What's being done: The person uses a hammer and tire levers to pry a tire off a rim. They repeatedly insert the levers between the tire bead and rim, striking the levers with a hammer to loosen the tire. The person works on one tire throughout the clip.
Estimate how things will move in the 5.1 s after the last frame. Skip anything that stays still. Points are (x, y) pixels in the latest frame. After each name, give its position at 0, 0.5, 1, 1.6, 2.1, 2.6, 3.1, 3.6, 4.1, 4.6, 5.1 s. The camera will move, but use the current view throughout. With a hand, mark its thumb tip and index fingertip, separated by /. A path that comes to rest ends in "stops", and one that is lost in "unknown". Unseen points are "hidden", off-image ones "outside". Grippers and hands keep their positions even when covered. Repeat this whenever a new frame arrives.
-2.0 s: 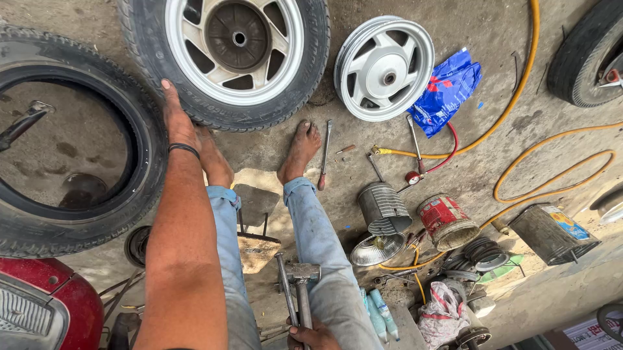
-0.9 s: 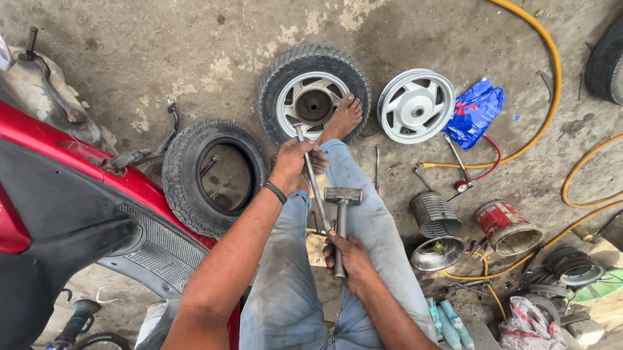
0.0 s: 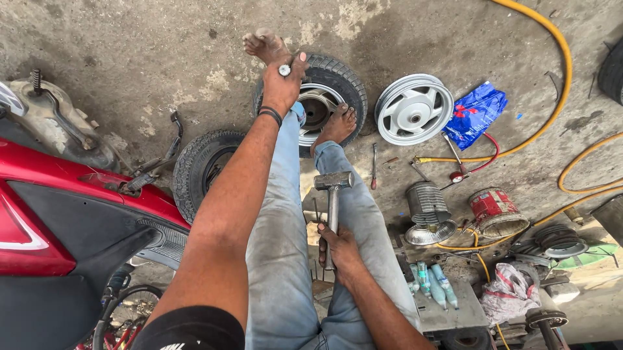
steel hammer: (333, 204) (325, 187) (336, 66) (374, 8) (361, 76) (478, 64) (420, 99) (461, 107) (391, 153) (378, 216) (375, 221)
steel chisel bar: (284, 72) (300, 66) (319, 70) (318, 67) (341, 72) (347, 85) (369, 96) (371, 99) (276, 72) (226, 112) (250, 143)
left hand: (304, 58)/(300, 68) (311, 53)/(301, 52) (314, 53)/(310, 62) (312, 48)/(306, 64) (336, 64)/(333, 62) (344, 69)/(335, 77) (361, 88)/(358, 83) (364, 92)/(363, 87) (291, 50)/(295, 62) (237, 91)/(247, 103) (266, 135)/(270, 141)
right hand: (321, 225)/(322, 233) (304, 203)/(307, 209) (302, 98)/(313, 96) (309, 7)/(315, 20) (332, 98)/(340, 103) (377, 51)/(382, 65) (373, 124)/(380, 134) (394, 123)/(399, 136) (377, 181)/(385, 189) (378, 238)/(383, 244) (368, 246)/(377, 249)

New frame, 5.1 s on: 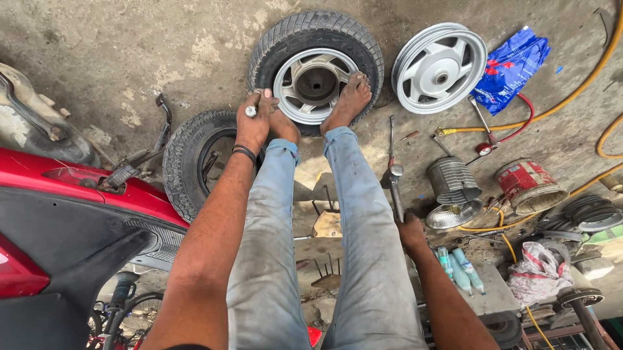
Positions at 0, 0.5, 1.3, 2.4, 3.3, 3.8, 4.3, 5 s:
scooter wheel with black tire on silver rim: (315, 76) (315, 76) (315, 76) (303, 113) (319, 82) stops
steel hammer: (395, 190) (397, 200) (376, 177) (367, 180) stops
steel chisel bar: (252, 111) (232, 155) (318, 161) (326, 165) stops
tire lever with red handle: (391, 140) (391, 140) (391, 140) (391, 140) (383, 137) (369, 138) (370, 138) (318, 132)
tire lever with red handle: (483, 122) (483, 122) (483, 122) (483, 122) hidden hidden hidden (392, 141)
left hand: (268, 91)/(273, 100) (242, 142)/(255, 151) (322, 174)/(322, 169) (245, 107)/(259, 86) (356, 146)/(351, 146) (377, 157)/(372, 155) (360, 166)/(362, 160) (317, 170)/(314, 159)
right hand: (391, 215)/(401, 218) (396, 229)/(406, 231) (388, 211)/(390, 205) (347, 209)/(348, 206) (383, 173)/(388, 164) (404, 165)/(405, 156) (436, 135)/(444, 133) (401, 175)/(403, 163)

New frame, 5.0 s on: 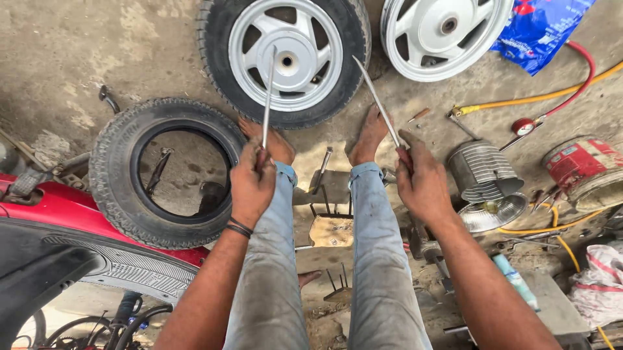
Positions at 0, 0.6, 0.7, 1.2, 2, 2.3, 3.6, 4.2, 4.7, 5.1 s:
scooter wheel with black tire on silver rim: (284, 53) (284, 53) (284, 53) (284, 53) (284, 53) (284, 53) hidden (270, 63) (275, 73) (269, 63)
tire lever with red handle: (268, 105) (200, 33) (197, 28) (190, 6) (194, 17) outside hidden (250, 109) (259, 114) (262, 101)
tire lever with red handle: (381, 107) outside outside outside outside (351, 2) (348, 3) (376, 95) (335, 46) (312, 35)
left hand: (268, 162)/(263, 145) (208, 81)/(207, 77) (205, 73)/(206, 69) (205, 52)/(205, 46) (167, 43)/(172, 48) (177, 2)/(172, 8) unknown
right hand: (401, 162)/(403, 143) outside (364, 2)/outside (341, 1)/outside outside outside (361, 19)/(362, 11) (398, 149)/(401, 151) (363, 69)/(377, 74) (318, 47)/(339, 56)

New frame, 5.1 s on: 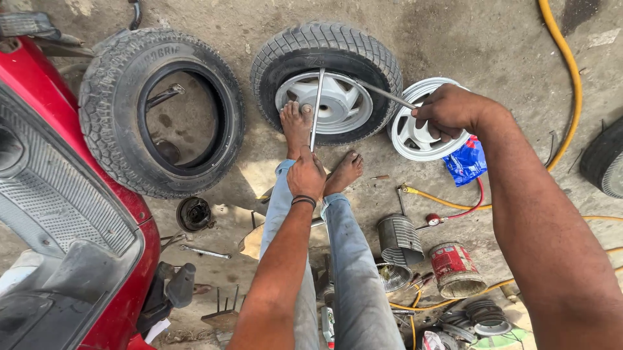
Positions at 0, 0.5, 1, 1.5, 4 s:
scooter wheel with black tire on silver rim: (326, 85) (320, 74) (329, 79) (334, 85) (370, 87)
tire lever with red handle: (386, 94) (355, 101) (349, 114) (347, 120) (401, 97)
left hand: (315, 155)/(307, 150) (308, 153)/(300, 146) (313, 152)/(297, 149) (310, 153)/(301, 149) (459, 110)/(471, 101)
right hand: (413, 114)/(418, 126) (365, 132)/(363, 132) (341, 150)/(345, 148) (335, 160)/(340, 156) unknown

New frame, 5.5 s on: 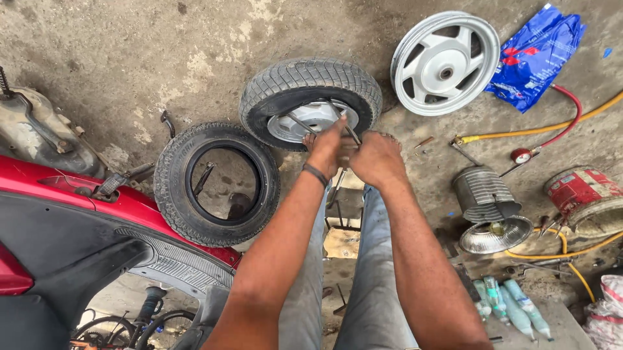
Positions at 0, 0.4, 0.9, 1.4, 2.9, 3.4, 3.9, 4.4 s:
scooter wheel with black tire on silver rim: (311, 103) (309, 101) (314, 109) (326, 107) (311, 103) (311, 103) (311, 103) (318, 98)
tire lever with red handle: (347, 126) (333, 117) (328, 132) (333, 121) (403, 89) (384, 109) (386, 96) (368, 85)
left hand: (345, 125)/(349, 132) (348, 135)/(343, 132) (339, 143)/(335, 137) (339, 140)/(336, 135) (331, 157)/(328, 143) (339, 151)/(335, 144) (359, 128)/(356, 121) unknown
right hand: (357, 149)/(358, 144) (351, 166)/(353, 157) (334, 182)/(342, 171) (333, 179)/(342, 170) (452, 97)/(456, 98) (409, 132)/(419, 126) (419, 101)/(424, 95) (425, 91)/(427, 89)

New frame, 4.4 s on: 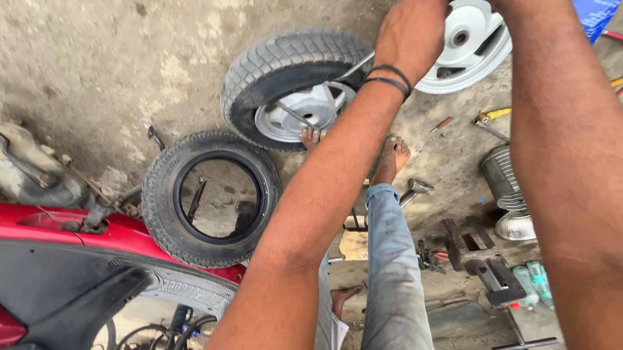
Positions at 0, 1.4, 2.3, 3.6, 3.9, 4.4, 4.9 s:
scooter wheel with black tire on silver rim: (300, 90) (298, 94) (315, 104) (287, 114) stops
tire lever with red handle: (298, 117) (298, 117) (298, 117) (301, 113) (256, 119) (265, 121) (351, 159)
tire lever with red handle: (358, 66) (351, 131) (342, 124) (372, 137) (371, 139) (373, 139) (378, 133)
right hand: (436, 64)/(439, 62) (375, 182)/(376, 177) (320, 199)/(339, 189) (389, 180)/(392, 176) (386, 181)/(390, 178) (390, 178)/(392, 169) (399, 170)/(403, 162)

